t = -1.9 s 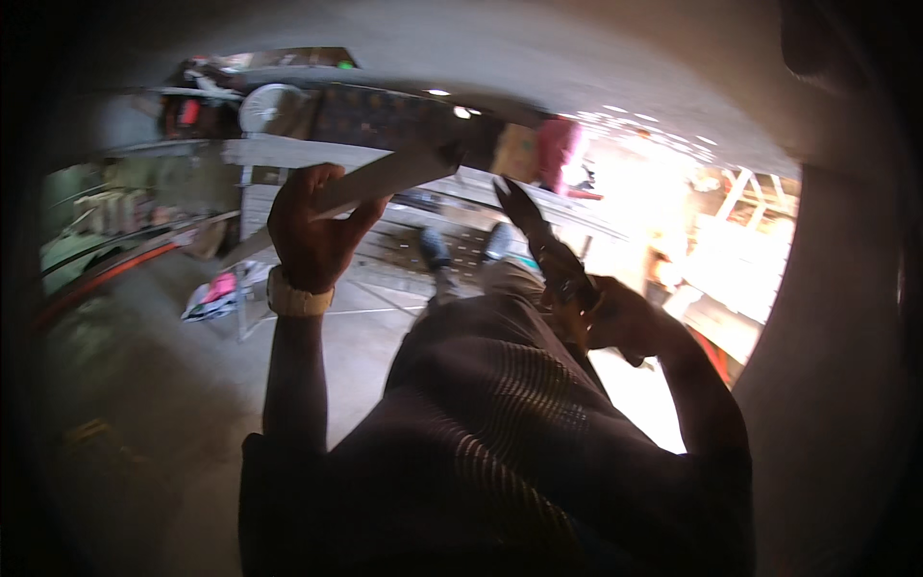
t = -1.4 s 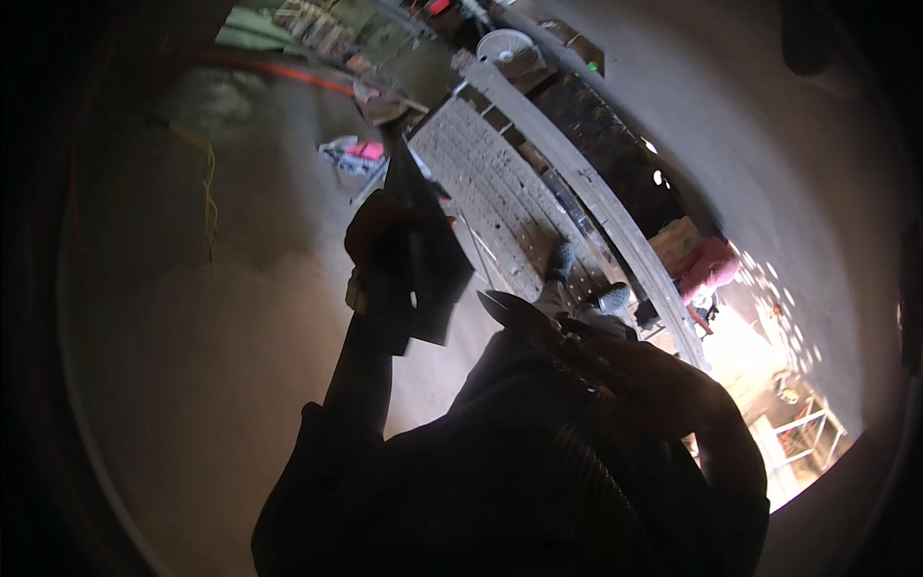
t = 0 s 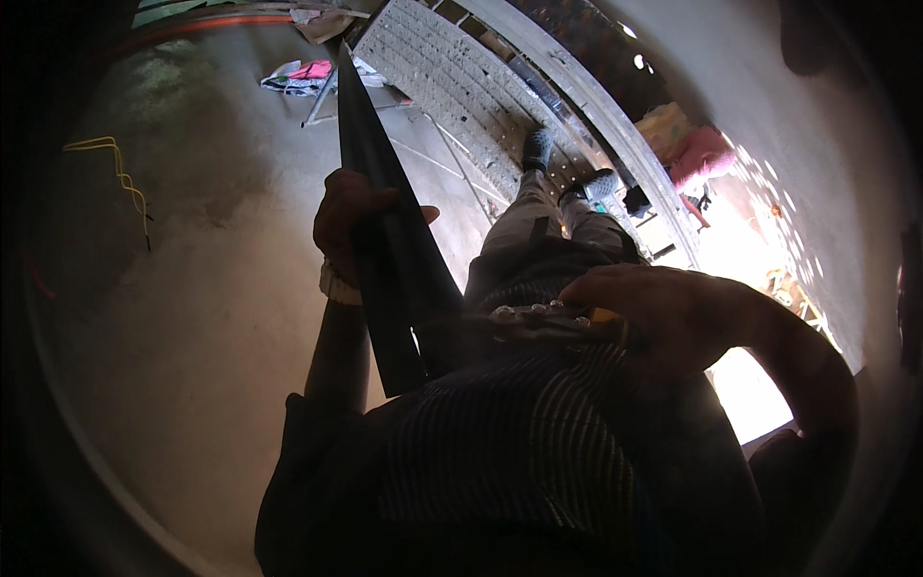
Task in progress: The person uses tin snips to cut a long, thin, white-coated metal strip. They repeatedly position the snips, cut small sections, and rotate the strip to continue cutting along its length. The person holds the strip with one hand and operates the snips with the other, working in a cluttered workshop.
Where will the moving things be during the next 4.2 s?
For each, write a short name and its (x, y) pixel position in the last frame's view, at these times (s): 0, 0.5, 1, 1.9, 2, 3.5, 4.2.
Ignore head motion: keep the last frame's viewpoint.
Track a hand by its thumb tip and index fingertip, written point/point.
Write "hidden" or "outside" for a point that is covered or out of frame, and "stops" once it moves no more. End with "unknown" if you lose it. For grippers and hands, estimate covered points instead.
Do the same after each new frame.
long white-coated metal strip: (389, 231) (400, 246) (410, 254) (353, 255) (349, 253) (216, 231) (213, 409)
tin snips with yellow and black handles: (531, 323) (551, 338) (559, 341) (465, 319) (458, 318) (581, 165) (575, 174)
left hand: (436, 215)/(396, 192) (447, 243)/(404, 215) (456, 254)/(414, 226) (393, 245)/(361, 240) (379, 239)/(349, 238) (193, 251)/(197, 253) (223, 432)/(204, 416)
right hand: (626, 367)/(569, 299) (628, 348)/(575, 300) (633, 339)/(590, 306) (548, 339)/(526, 316) (525, 338)/(515, 318) (596, 239)/(574, 204) (523, 134)/(537, 141)

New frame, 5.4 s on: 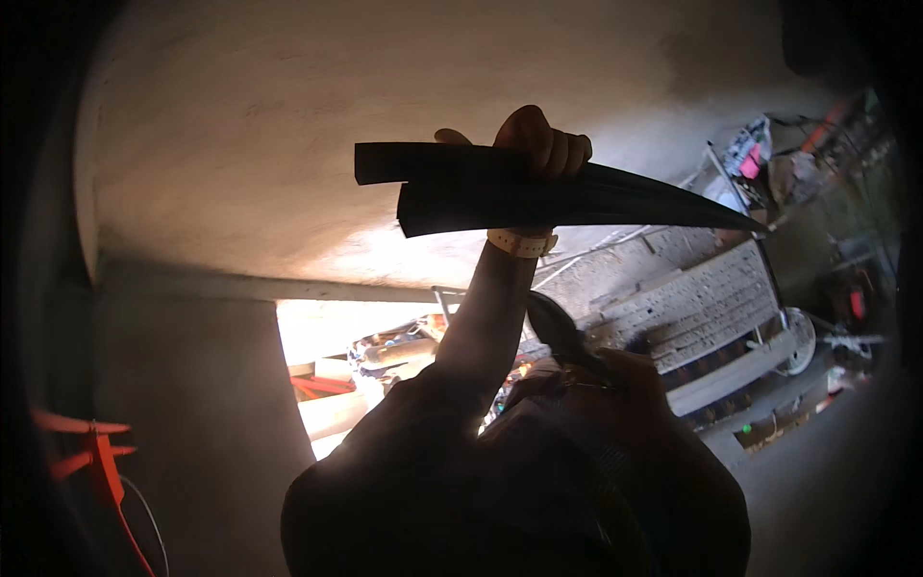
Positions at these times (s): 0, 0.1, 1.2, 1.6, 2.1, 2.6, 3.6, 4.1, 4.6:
long white-coated metal strip: (541, 190) (552, 193) (666, 222) (662, 210) (594, 211) (427, 242) (407, 226) (485, 280) (510, 302)
tin snips with yellow and black handles: (574, 353) (572, 358) (512, 363) (526, 348) (584, 372) (594, 314) (517, 294) (582, 298) (591, 307)
left hand: (430, 140)/(524, 157) (451, 136)/(545, 156) (609, 111)/(695, 196) (613, 107)/(686, 182) (536, 121)/(614, 179) (341, 192)/(422, 220) (328, 187)/(396, 210) (352, 247)/(409, 264) (457, 282)/(487, 283)
right hand: (582, 389)/(583, 364) (566, 401)/(567, 372) (450, 434)/(475, 359) (456, 411)/(488, 364) (509, 406)/(543, 359) (554, 337)/(560, 314) (485, 328)/(493, 303) (568, 272)/(567, 282) (568, 297)/(575, 298)

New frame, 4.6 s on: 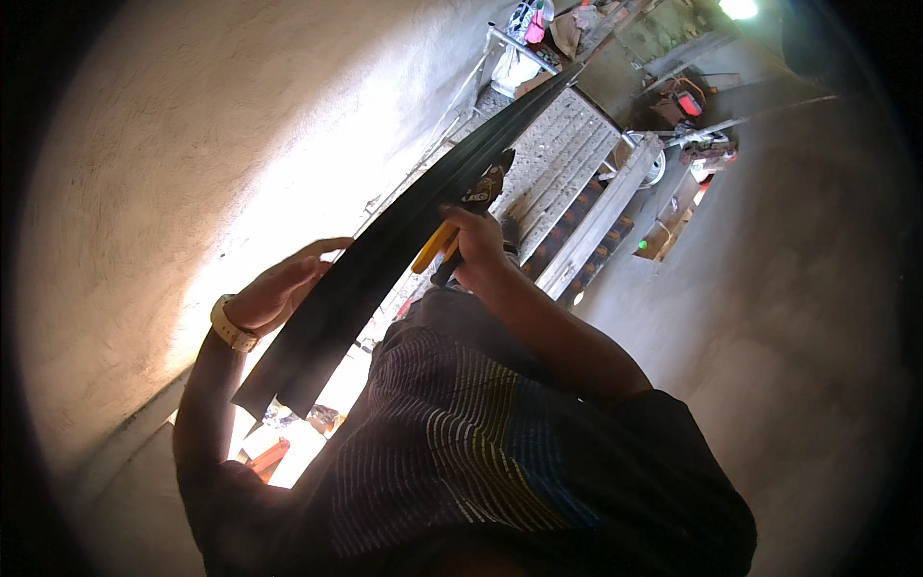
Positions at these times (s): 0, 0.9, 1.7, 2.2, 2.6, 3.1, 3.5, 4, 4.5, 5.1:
long white-coated metal strip: (382, 252) (410, 216) (372, 188) (390, 185) (391, 191) (380, 196) (377, 198) (380, 203) stops
tin snips with yellow and black handles: (470, 206) (441, 224) (382, 304) (383, 331) (372, 335) (361, 333) stops
left hand: (321, 259)/(350, 245) (362, 320)/(370, 297) (356, 201)/(378, 211) (381, 239)/(371, 193) (381, 240)/(364, 202) (374, 244)/(356, 203) (376, 244)/(356, 204) (378, 247)/(361, 209) (384, 247)/(361, 209) (378, 235)/(357, 216)
right hand: (441, 210)/(448, 208) (415, 245)/(422, 229) (417, 341)/(399, 316) (431, 359)/(407, 342) (409, 365)/(377, 343) (393, 361)/(367, 341) (383, 364)/(354, 339) (390, 369)/(361, 347) (391, 364)/(363, 340) (394, 359)/(364, 334)

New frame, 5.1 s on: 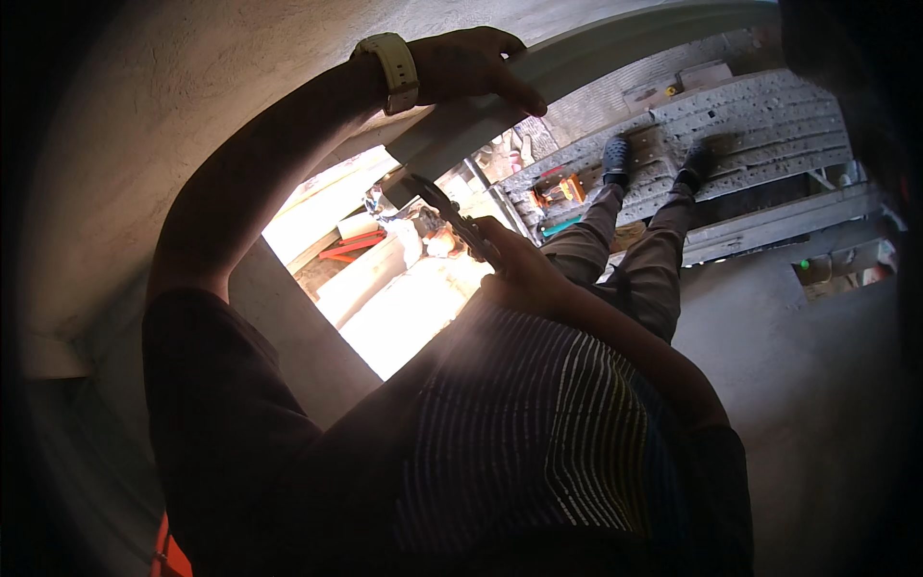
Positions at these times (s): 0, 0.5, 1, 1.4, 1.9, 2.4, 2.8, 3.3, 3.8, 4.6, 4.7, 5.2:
long white-coated metal strip: (555, 68) (557, 61) (560, 62) (560, 63) (562, 68) (568, 64) (583, 53) (577, 46) (569, 48) (589, 63) (589, 64) (583, 69)
tin snips with yellow and black handles: (461, 225) (462, 219) (459, 220) (462, 221) (467, 226) (474, 219) (486, 220) (483, 208) (501, 211) stops
left hand: (535, 113)/(516, 69) (537, 113)/(524, 76) (534, 112)/(523, 74) (537, 114)/(526, 75) (535, 117)/(529, 75) (560, 110)/(542, 78) (581, 86)/(575, 69) (553, 87)/(551, 32) (553, 90)/(564, 58) (576, 104)/(588, 58) (576, 106)/(589, 57) (578, 111)/(585, 58)
right hand: (489, 277)/(470, 226) (489, 272)/(470, 234) (487, 269)/(467, 232) (489, 271)/(470, 234) (493, 271)/(478, 243) (481, 257)/(487, 236) (493, 271)/(489, 216) (503, 261)/(501, 233) (515, 273)/(500, 233) (518, 263)/(506, 233) (518, 259)/(511, 235) (518, 258)/(519, 244)

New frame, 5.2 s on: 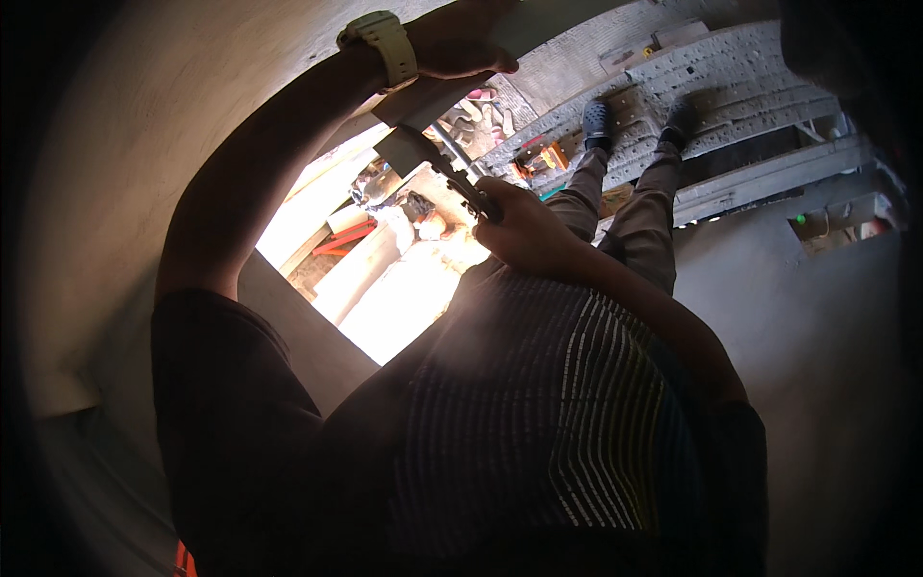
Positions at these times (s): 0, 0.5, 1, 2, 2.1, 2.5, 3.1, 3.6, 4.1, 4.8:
long white-coated metal strip: (522, 26) (519, 16) outside (771, 155) (799, 188) (829, 292) (827, 364) (835, 386) (885, 325) outside
tin snips with yellow and black handles: (456, 180) (445, 164) (432, 139) (802, 226) (820, 266) (841, 364) (655, 573) (680, 576) (704, 425) (657, 575)
left hand: (520, 67)/(525, 15) (494, 62)/(502, 18) (475, 25)/outside (778, 185)/(758, 184) (802, 222)/(779, 207) (777, 277)/(862, 295) (808, 365)/(836, 398) (819, 393)/(839, 426) (847, 377)/(878, 399) unknown
right hand: (481, 226)/(482, 212) (466, 205)/(474, 200) (463, 172)/(474, 164) (762, 219)/(744, 201) (790, 252)/(768, 228) (817, 363)/(801, 330) (629, 574)/outside outside (683, 418)/(694, 402) (657, 549)/(669, 560)

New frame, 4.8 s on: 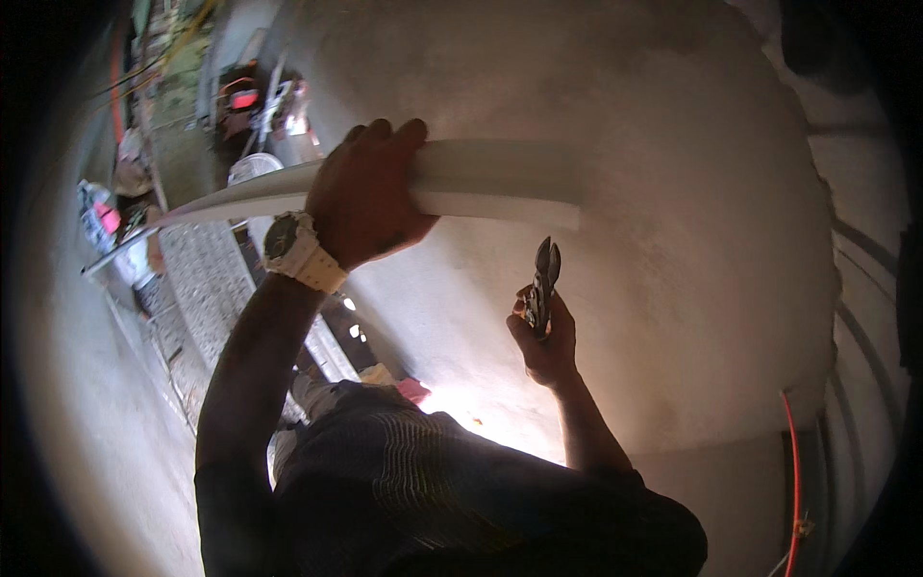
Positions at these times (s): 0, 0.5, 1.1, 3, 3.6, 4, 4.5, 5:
long white-coated metal strip: (404, 179) (465, 170) (468, 177) (447, 194) (360, 260) (350, 270) (326, 271) (320, 283)
tin snips with yellow and black handles: (539, 296) (592, 282) (586, 276) (575, 300) (529, 329) (512, 339) (474, 348) (486, 328)
left hand: (421, 192)/(413, 153) (472, 184)/(466, 148) (472, 189)/(466, 155) (452, 199)/(448, 177) (360, 274)/(366, 235) (352, 282)/(353, 241) (332, 288)/(331, 241) (319, 299)/(320, 255)
right hand: (508, 322)/(517, 298) (558, 304)/(571, 285) (556, 303)/(573, 275) (557, 321)/(566, 308) (544, 366)/(535, 343) (531, 373)/(517, 354) (482, 381)/(465, 364) (500, 359)/(483, 341)

